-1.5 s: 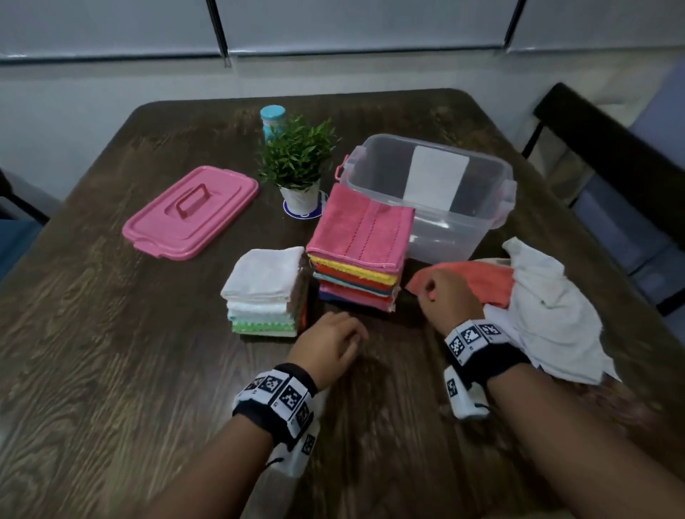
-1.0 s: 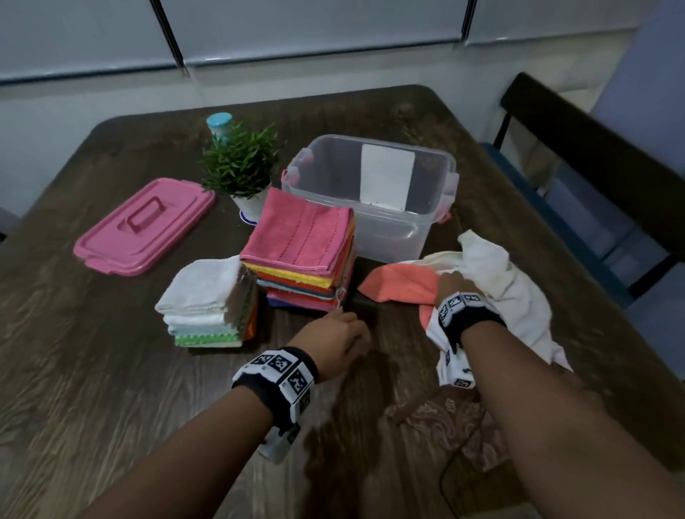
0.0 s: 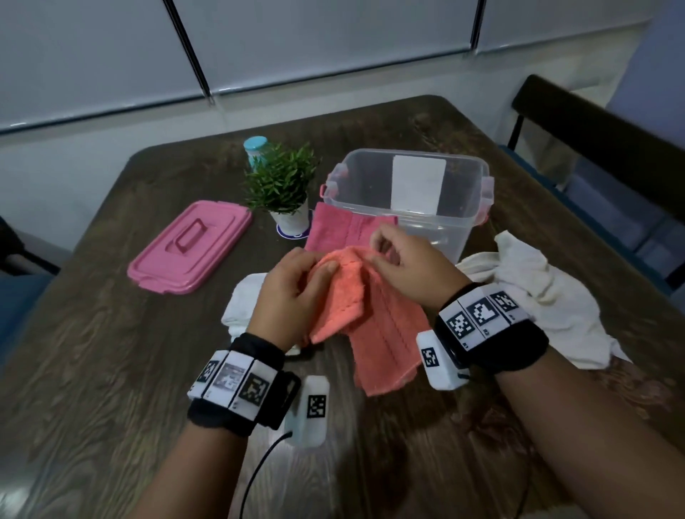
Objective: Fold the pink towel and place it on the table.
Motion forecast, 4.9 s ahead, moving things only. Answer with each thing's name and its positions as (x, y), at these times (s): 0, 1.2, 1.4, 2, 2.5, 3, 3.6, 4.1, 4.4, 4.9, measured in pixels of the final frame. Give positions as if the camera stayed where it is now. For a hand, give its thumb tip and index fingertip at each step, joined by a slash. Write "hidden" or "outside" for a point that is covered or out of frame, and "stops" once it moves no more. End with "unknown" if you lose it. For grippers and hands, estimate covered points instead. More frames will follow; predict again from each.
coral pink towel: (369, 316) (291, 356) (279, 364) (311, 328) (291, 380) (343, 420) (344, 419) (336, 398) (344, 401) (344, 402)
left hand: (333, 262)/(336, 273) (301, 264)/(297, 288) (316, 288)/(299, 276) (224, 297)/(224, 309) (210, 310)/(212, 324) (255, 358)/(256, 354) (259, 360)/(257, 371) (248, 348)/(263, 364) (264, 412)/(264, 402) (258, 413)/(262, 375)
right hand: (366, 254)/(374, 255) (272, 312)/(274, 259) (304, 282)/(300, 278) (351, 252)/(356, 260) (359, 278)/(364, 265) (397, 326)/(390, 328) (410, 324)/(409, 334) (405, 322)/(411, 344) (416, 368)/(426, 378) (426, 372)/(426, 382)

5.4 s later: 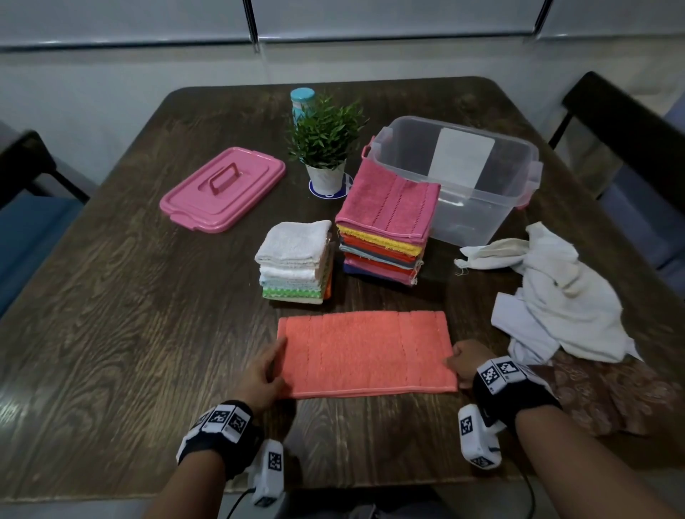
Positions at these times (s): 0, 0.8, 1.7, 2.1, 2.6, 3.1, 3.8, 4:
coral pink towel: (366, 353) (362, 353) (364, 350) (364, 348) (365, 350) (359, 354) (372, 357) (391, 353)
left hand: (285, 381)/(284, 334) (307, 350)/(300, 319) (355, 364)/(306, 315) (351, 362)/(303, 315) (332, 350)/(295, 314) (301, 356)/(287, 352) (362, 319)/(354, 304) (383, 327)/(396, 324)
right hand: (445, 360)/(450, 364) (420, 336)/(414, 307) (388, 352)/(412, 316) (388, 346)/(418, 312) (385, 356)/(413, 322) (377, 371)/(408, 325) (360, 300)/(351, 318) (377, 300)/(379, 327)

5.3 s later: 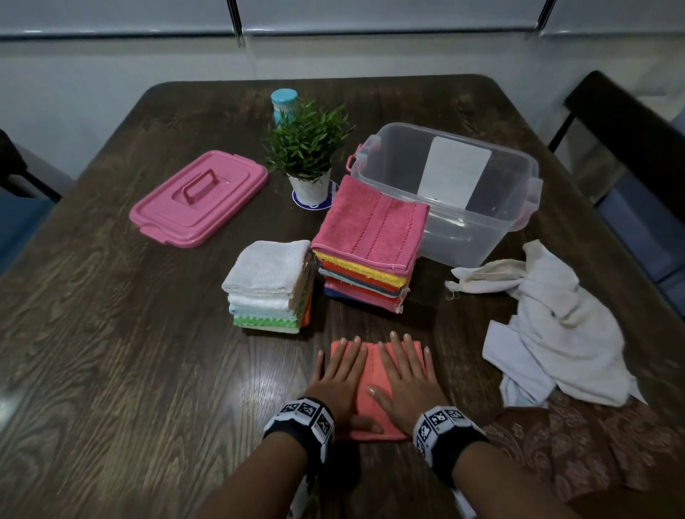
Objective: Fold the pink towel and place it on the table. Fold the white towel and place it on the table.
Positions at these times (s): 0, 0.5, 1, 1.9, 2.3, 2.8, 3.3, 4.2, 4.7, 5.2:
coral pink towel: (374, 385) (378, 387) (372, 391) (373, 217) (374, 215) (372, 224) (380, 223) (372, 222) stops
large white towel: (566, 323) (566, 323) (566, 323) (566, 323) (566, 323) (566, 323) (566, 323) (590, 314) (496, 296) (374, 325)
left hand: (377, 426)/(361, 346) (366, 374)/(337, 330) (350, 379)/(335, 362) (341, 195)/(339, 162) (341, 212)/(341, 180) (365, 226)/(354, 189) (375, 210)/(362, 171) (503, 301)/(506, 275) (527, 241)/(522, 223) (358, 206)/(363, 204)
right hand: (370, 396)/(384, 366) (402, 348)/(427, 330) (397, 366)/(412, 357) (410, 202)/(434, 186) (412, 210)/(426, 190) (372, 231)/(394, 203) (389, 209)/(408, 187) (544, 269)/(552, 267) (516, 224)/(519, 232) (393, 239)/(421, 255)

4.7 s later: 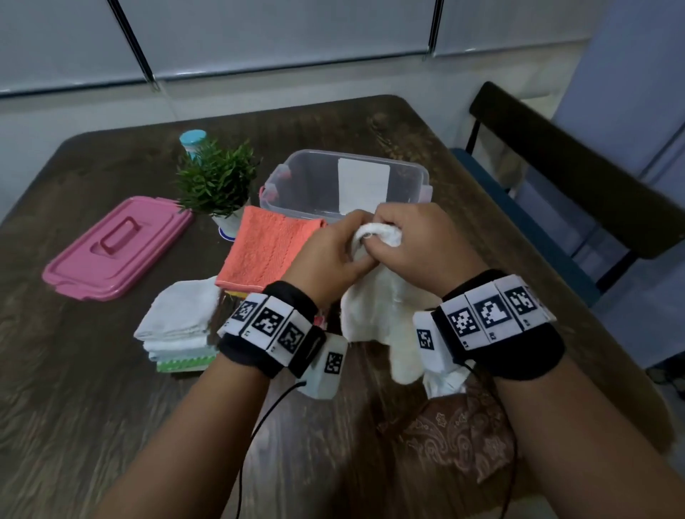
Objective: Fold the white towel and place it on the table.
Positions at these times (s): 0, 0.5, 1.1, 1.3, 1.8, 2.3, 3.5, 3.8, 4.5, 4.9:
large white towel: (385, 300) (210, 377) (164, 369) (162, 369) (178, 383) (228, 411) (174, 408) (226, 448) (233, 444) (200, 357)
left hand: (381, 249)/(380, 233) (198, 246)/(204, 243) (35, 315)/(30, 314) outside outside/(1, 376) (28, 503)/(38, 503) outside (74, 493)/(63, 478) (236, 374)/(237, 374) (188, 274)/(205, 289)
right hand: (366, 236)/(373, 243) (243, 269)/(269, 279) (307, 292)/(320, 293) (336, 297)/(345, 305) (336, 308)/(350, 313) (385, 343)/(383, 348) (358, 311)/(369, 312) (351, 397)/(359, 401) (338, 375)/(336, 363) (239, 348)/(232, 388)

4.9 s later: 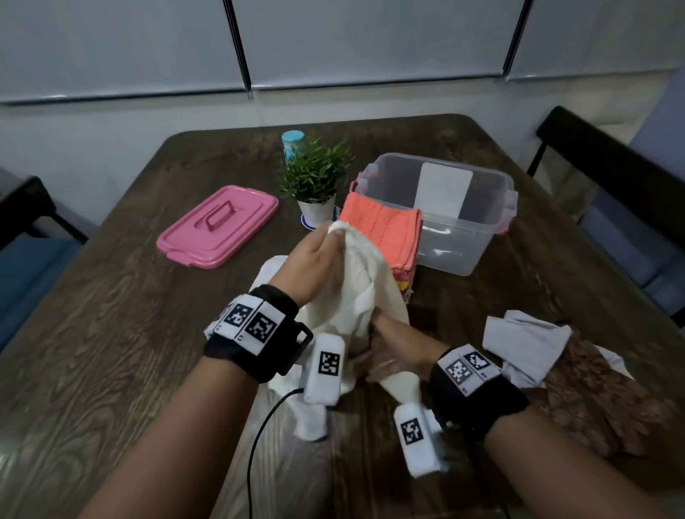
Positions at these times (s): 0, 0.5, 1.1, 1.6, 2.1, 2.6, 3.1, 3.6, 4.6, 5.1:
large white towel: (351, 294) (347, 285) (320, 291) (311, 273) (291, 267) (289, 256) (292, 246) (294, 216) (343, 272) (361, 396)
left hand: (338, 230)/(350, 244) (344, 211)/(356, 216) (212, 178)/(231, 186) (150, 175)/(172, 179) (93, 132)/(122, 169) (101, 137)/(126, 166) (77, 108)/(99, 139) (76, 111)/(73, 100) (159, 216)/(170, 230) (278, 417)/(263, 432)
right hand: (362, 301)/(345, 339) (352, 245)/(339, 258) (401, 216)/(382, 221) (431, 166)/(391, 190) (433, 143)/(416, 148) (442, 117)/(423, 139) (435, 101)/(425, 92) (460, 75)/(466, 88) (499, 193)/(502, 210) (434, 409)/(448, 412)

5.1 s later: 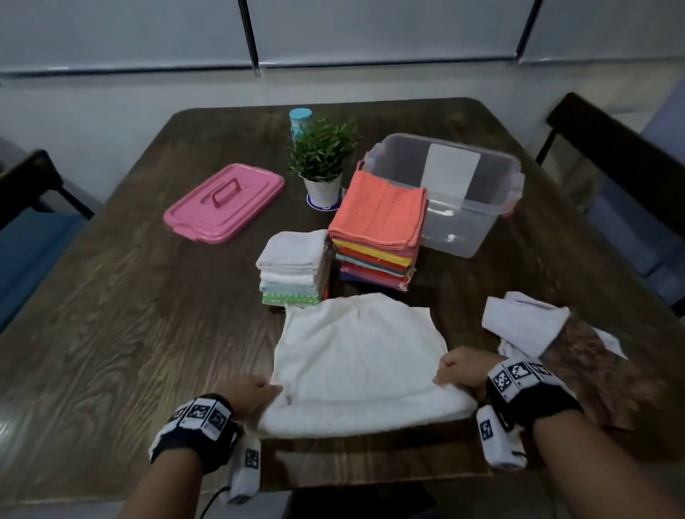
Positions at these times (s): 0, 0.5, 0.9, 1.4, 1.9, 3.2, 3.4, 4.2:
large white towel: (362, 366) (359, 348) (362, 348) (355, 302) (335, 260) (358, 360) (359, 356) (356, 350)
left hand: (282, 383)/(267, 397) (290, 331)/(295, 332) (290, 363)/(281, 381) (258, 269)/(277, 286) (245, 240)/(258, 241) (281, 328)/(275, 340) (284, 324)/(276, 339) (290, 340)/(279, 338)
right hand: (432, 380)/(445, 383) (422, 318)/(417, 290) (430, 361)/(436, 336) (446, 257)/(456, 242) (444, 224)/(459, 191) (425, 315)/(436, 305) (412, 312)/(430, 308) (413, 334)/(426, 337)

